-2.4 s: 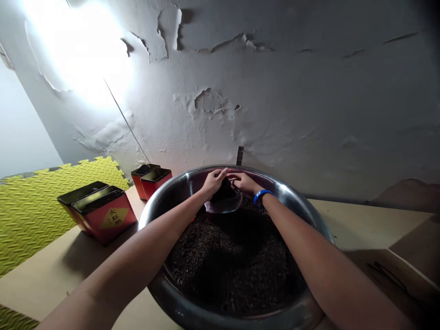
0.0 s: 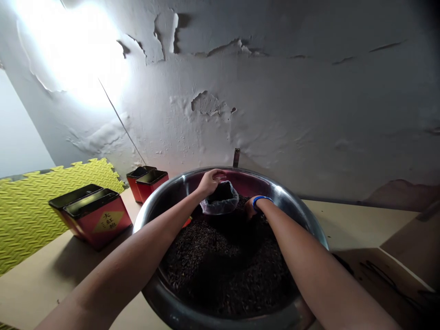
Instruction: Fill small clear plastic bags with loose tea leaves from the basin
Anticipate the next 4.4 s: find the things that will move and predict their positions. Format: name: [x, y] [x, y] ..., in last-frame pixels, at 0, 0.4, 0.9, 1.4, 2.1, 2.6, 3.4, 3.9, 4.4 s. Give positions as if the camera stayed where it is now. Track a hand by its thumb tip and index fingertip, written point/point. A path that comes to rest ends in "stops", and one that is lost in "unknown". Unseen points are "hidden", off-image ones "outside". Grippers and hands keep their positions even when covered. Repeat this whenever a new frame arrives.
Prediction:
left hand: [223, 178]/[226, 174] [221, 175]/[226, 178] [219, 183]/[214, 191] [215, 175]/[218, 187] [251, 212]/[252, 214] [267, 251]/[258, 224] [253, 207]/[253, 197] [230, 189]/[230, 184] [223, 178]/[228, 180]
right hand: [247, 217]/[247, 212] [245, 209]/[244, 207] [235, 190]/[238, 193] [218, 191]/[219, 186] [246, 178]/[243, 178] [250, 209]/[253, 209] unknown

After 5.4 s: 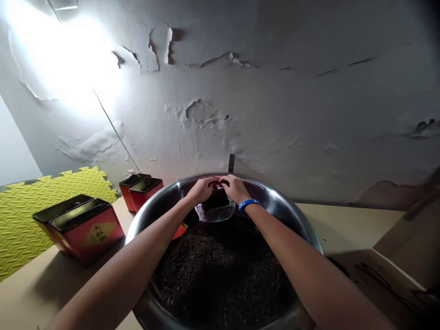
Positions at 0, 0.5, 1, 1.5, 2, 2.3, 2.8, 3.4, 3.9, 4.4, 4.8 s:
left hand: [213, 184]/[221, 183] [211, 182]/[217, 183] [221, 191]/[222, 195] [213, 186]/[218, 187] [212, 185]/[217, 184] [215, 181]/[215, 187] stops
right hand: [222, 185]/[219, 184] [234, 197]/[234, 198] [233, 203]/[235, 202] [233, 181]/[232, 177] [219, 191]/[214, 187] [219, 192]/[215, 187] [219, 190]/[215, 185] [214, 190]/[215, 186] [220, 187]/[217, 188] stops

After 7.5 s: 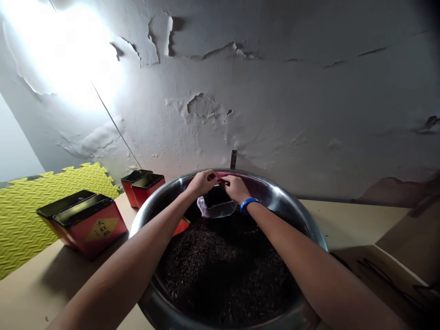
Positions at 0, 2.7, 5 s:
small tea tin lined with a clear plastic bag: [217, 204] [204, 190] [205, 190]
left hand: [216, 179]/[216, 180] [193, 184]/[193, 186] [194, 184]/[194, 186]
right hand: [221, 182]/[218, 181] [196, 222]/[198, 232] [193, 224]/[200, 238]

